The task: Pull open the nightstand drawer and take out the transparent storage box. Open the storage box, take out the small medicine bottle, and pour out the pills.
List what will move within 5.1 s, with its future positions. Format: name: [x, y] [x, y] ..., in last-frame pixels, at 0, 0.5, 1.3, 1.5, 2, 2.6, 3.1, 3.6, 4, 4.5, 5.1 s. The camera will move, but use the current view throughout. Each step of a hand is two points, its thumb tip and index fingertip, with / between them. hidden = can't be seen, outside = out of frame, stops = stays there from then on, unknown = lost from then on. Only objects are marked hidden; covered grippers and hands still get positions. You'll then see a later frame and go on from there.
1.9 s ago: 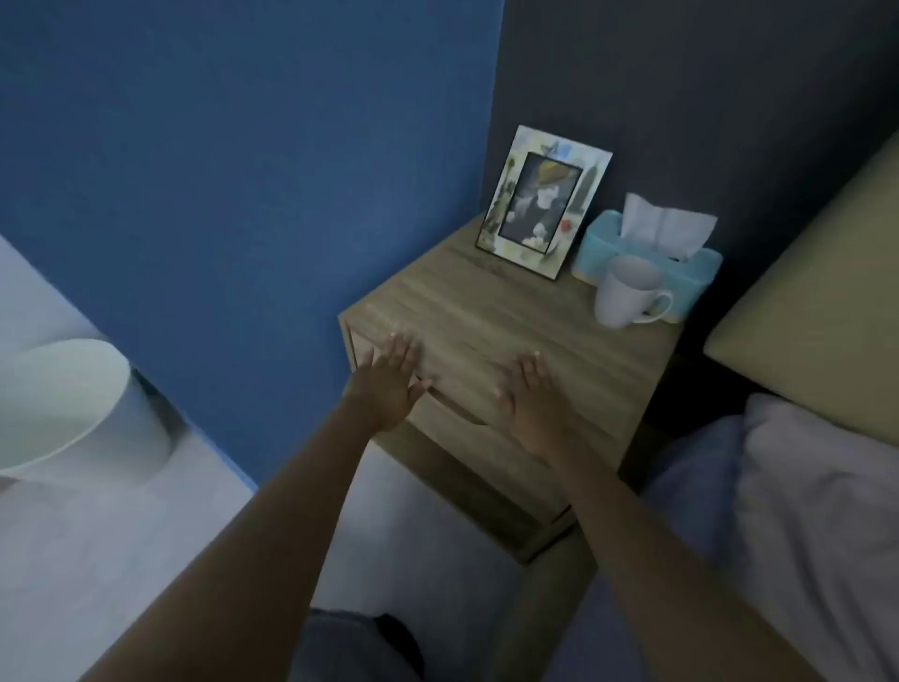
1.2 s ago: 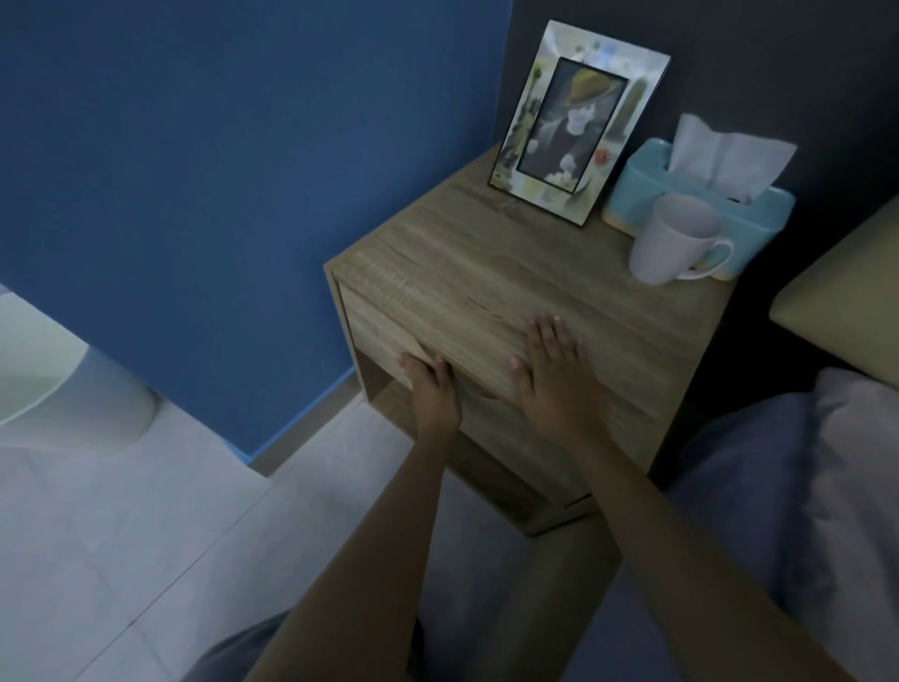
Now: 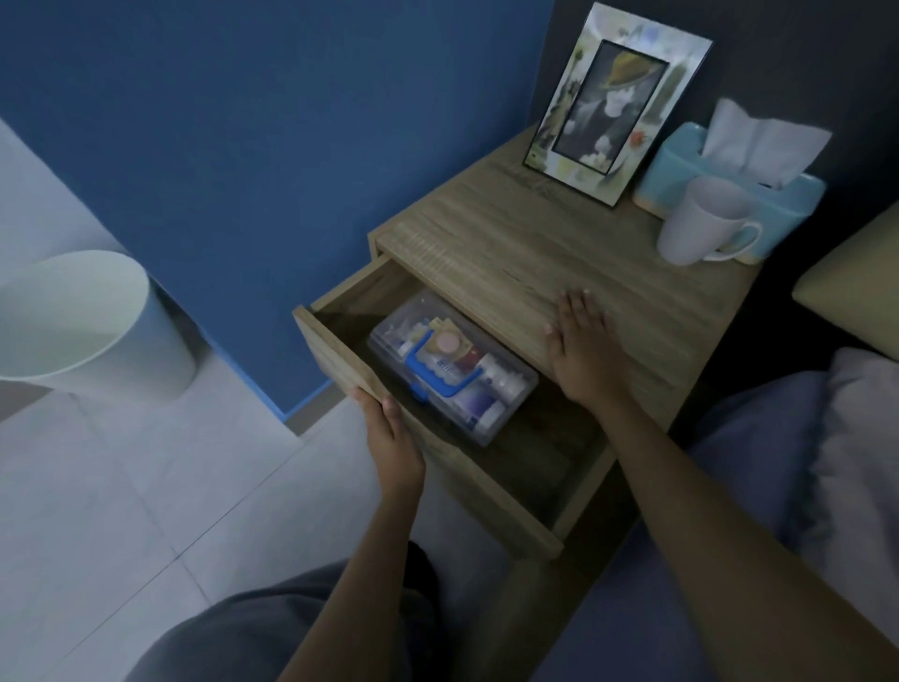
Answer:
wooden nightstand drawer: [442, 415] [441, 417] [476, 379] stops
transparent storage box with blue handle: [452, 367] [452, 367] [452, 367] [452, 367] [452, 368] [442, 365] [417, 324] [508, 186] [535, 198] stops
left hand: [384, 396]/[354, 384] [382, 397]/[354, 386] [353, 360]/[309, 340] [365, 277]/[367, 268] [404, 289]/[400, 319] [403, 290]/[395, 318] [363, 222]/[350, 250] [426, 124]/[407, 165] [458, 158]/[448, 202] [452, 149]/[457, 175] [451, 145]/[432, 148]
right hand: [552, 324]/[566, 292] [551, 324]/[566, 292] [554, 321]/[572, 293] [534, 363]/[539, 342] [507, 386]/[514, 379] [489, 391]/[490, 396] [483, 352]/[454, 365] [604, 143]/[588, 190] [613, 159]/[597, 189] [606, 170]/[591, 186] [605, 167]/[590, 182]

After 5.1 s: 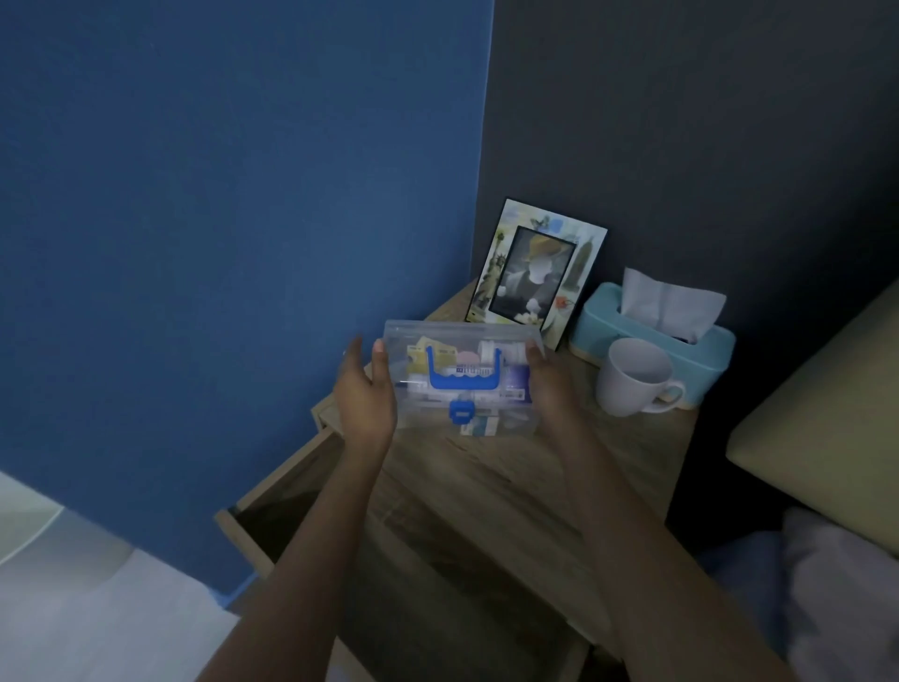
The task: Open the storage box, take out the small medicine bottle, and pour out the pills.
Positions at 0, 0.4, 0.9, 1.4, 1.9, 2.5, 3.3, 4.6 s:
left hand: [378, 342]/[366, 337] [452, 409]/[472, 435] [454, 392]/[473, 416] [448, 428]/[455, 422] [382, 389]/[394, 401] [373, 377]/[396, 366] [370, 382]/[376, 369] [417, 326]/[412, 314]
right hand: [530, 340]/[521, 347] [530, 339]/[522, 348] [530, 338]/[518, 352] [530, 340]/[517, 350] [528, 342]/[515, 349] [572, 345]/[519, 373] [517, 330]/[533, 302] [519, 353]/[534, 321]

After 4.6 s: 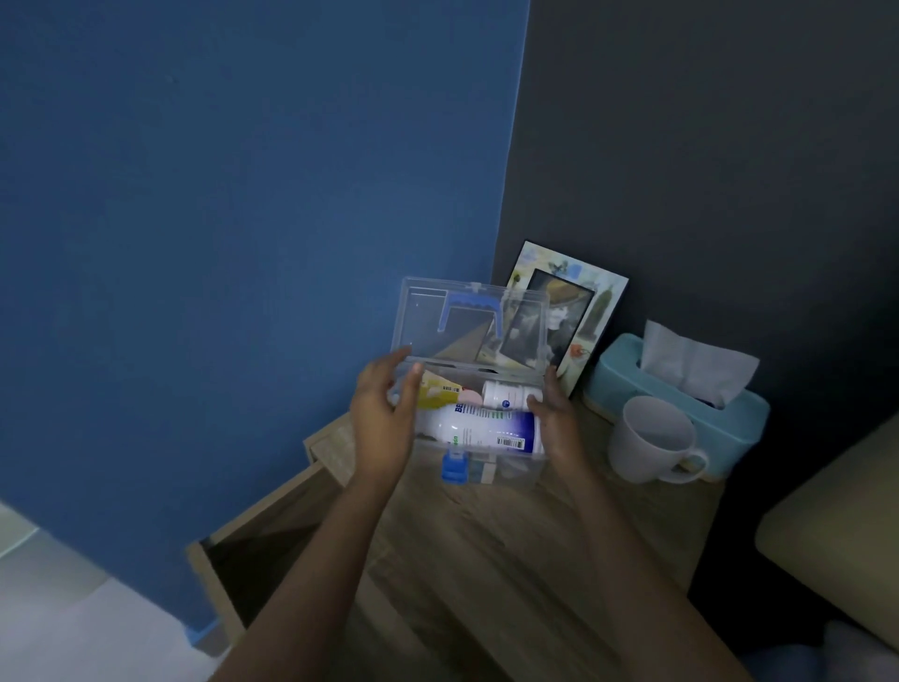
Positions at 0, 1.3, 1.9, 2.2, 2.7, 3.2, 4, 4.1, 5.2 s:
small clear pill jar: hidden [446, 369] [505, 493] [505, 538] [502, 556] [518, 561] [528, 561] [529, 560] [531, 573]
round pink jar lid: [471, 398] [445, 362] [499, 481] [498, 527] [496, 546] [509, 554] [520, 551] [521, 550] [524, 563]
left hand: [415, 365]/[412, 352] [453, 369]/[445, 354] [498, 496]/[501, 466] [494, 532]/[509, 512] [488, 529]/[507, 555] [506, 550]/[515, 535] [520, 565]/[521, 523] [522, 565]/[524, 528] [526, 571]/[527, 549]
right hand: [525, 401]/[545, 368] [537, 387]/[549, 360] [512, 484]/[502, 457] [507, 542]/[503, 504] [502, 561]/[503, 516] [519, 561]/[503, 528] [525, 563]/[523, 526] [525, 565]/[515, 531] [534, 572]/[519, 544]

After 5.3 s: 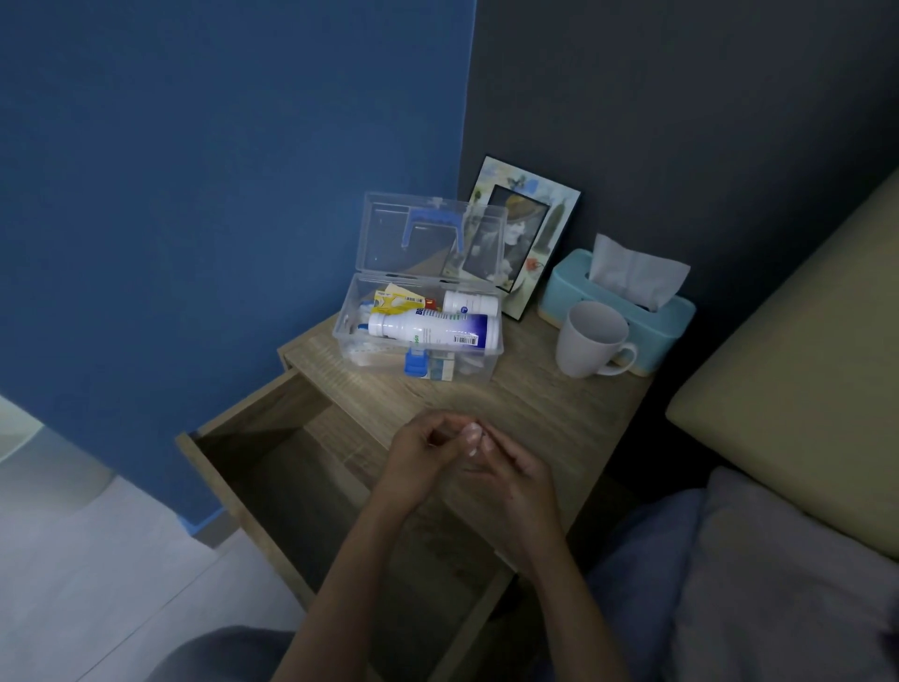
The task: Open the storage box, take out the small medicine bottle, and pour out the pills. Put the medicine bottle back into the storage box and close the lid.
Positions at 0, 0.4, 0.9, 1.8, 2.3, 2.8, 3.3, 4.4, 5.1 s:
small clear pill jar: [478, 439] [482, 437] [499, 452] [505, 469] stops
round pink jar lid: [472, 433] [466, 432] [470, 439] [473, 457] stops
white mug: [591, 339] [591, 339] [591, 339] [591, 339] [591, 339] [591, 338] [590, 337] [541, 397] [541, 403]
left hand: [475, 433]/[476, 425] [465, 421]/[471, 411] [473, 454]/[468, 425] [471, 465]/[473, 423] [454, 464]/[453, 415] [454, 457]/[448, 429] stops
right hand: [481, 438]/[469, 419] [484, 440]/[484, 419] [497, 459]/[504, 438] [501, 482]/[508, 448] [518, 458]/[530, 425] [635, 340]/[629, 337] [632, 339]/[613, 352] [590, 400]/[570, 416] [589, 406]/[572, 420]

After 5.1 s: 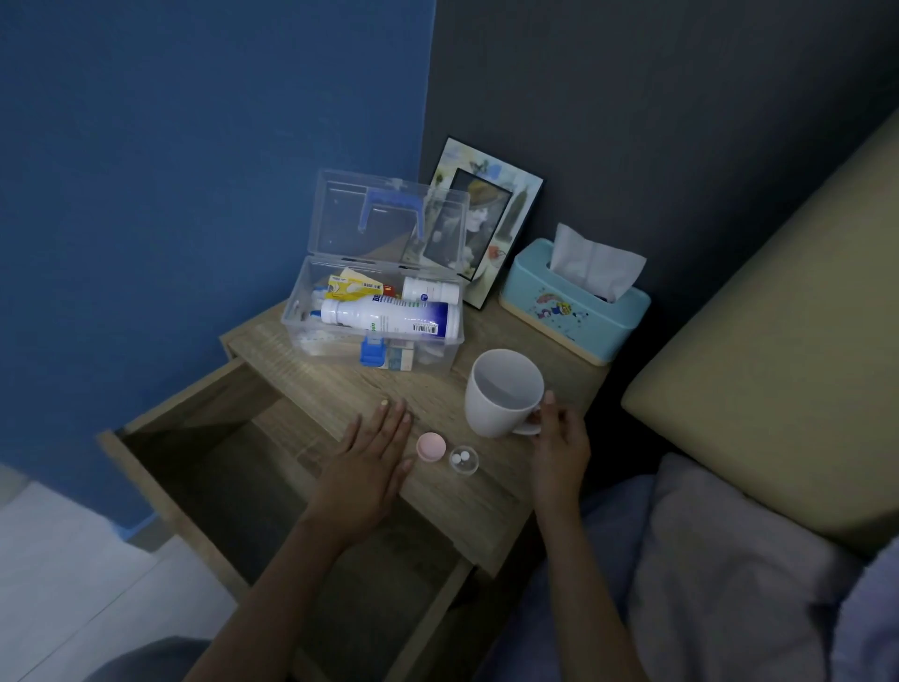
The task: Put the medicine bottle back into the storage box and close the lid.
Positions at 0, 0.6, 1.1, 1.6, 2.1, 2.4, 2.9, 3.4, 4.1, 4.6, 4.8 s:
left hand: [409, 456]/[406, 414] [388, 416]/[374, 363] [302, 308]/[272, 299] [281, 300]/[289, 295] [280, 298]/[270, 293] [307, 307]/[294, 307] [360, 345]/[372, 359] [368, 326]/[365, 353] [370, 329]/[379, 364] [319, 321]/[354, 351] [258, 257]/[283, 288]
right hand: [549, 396]/[532, 410] [579, 350]/[550, 349] [465, 216]/[480, 231] [497, 208]/[471, 226] [452, 295]/[468, 280] [451, 299]/[467, 283] [454, 298]/[469, 281] [453, 299]/[468, 280] [453, 299]/[468, 279] [452, 299]/[470, 280] [462, 280]/[464, 295]

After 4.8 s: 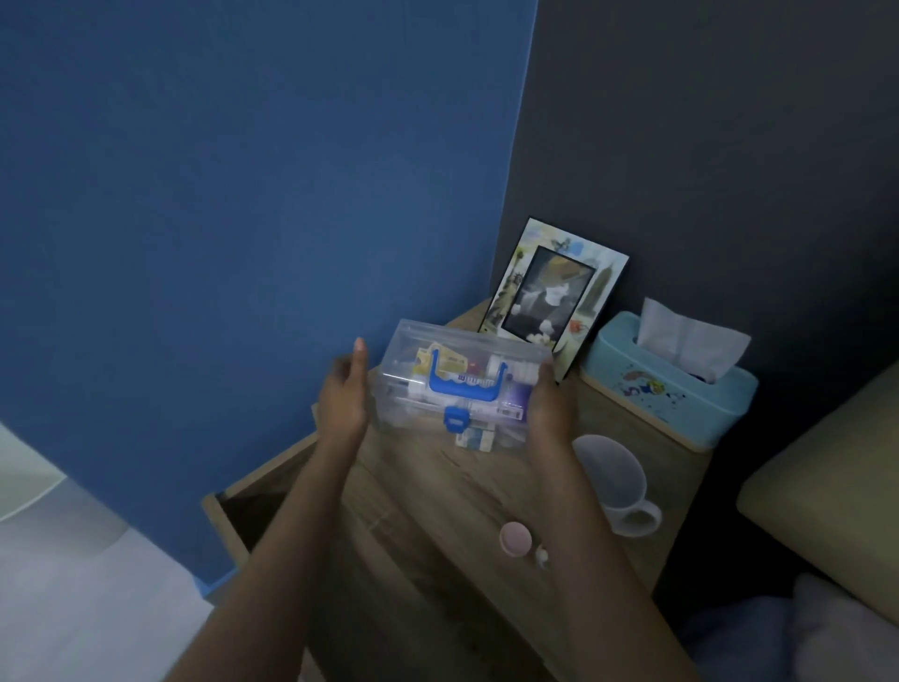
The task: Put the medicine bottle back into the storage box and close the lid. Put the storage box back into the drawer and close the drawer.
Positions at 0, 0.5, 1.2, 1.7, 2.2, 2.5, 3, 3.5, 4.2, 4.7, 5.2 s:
wooden nightstand drawer: [386, 591] [386, 591] [386, 591] [386, 591] [386, 591] [386, 591] [386, 591] [386, 591] [386, 591] [405, 600] [415, 543]
transparent storage box with blue handle: [461, 385] [411, 409] [253, 625] [293, 618] [330, 591] [341, 587] [342, 586] [337, 589] [300, 624] [300, 624] hidden
left hand: [357, 339]/[374, 365] [354, 336]/[365, 353] [253, 457]/[274, 457] [295, 481]/[301, 490] [322, 494]/[327, 504] [324, 499]/[330, 506] [320, 506]/[328, 508] [319, 503]/[325, 507] [258, 501]/[210, 498] [302, 479]/[272, 482] [358, 461]/[374, 458]
right hand: [547, 359]/[546, 372] [509, 388]/[497, 406] [386, 608]/[413, 582] [398, 627]/[417, 607] [416, 607]/[433, 595] [425, 600]/[437, 592] [423, 604]/[441, 594] [415, 608]/[431, 597] [406, 506]/[438, 471] stops

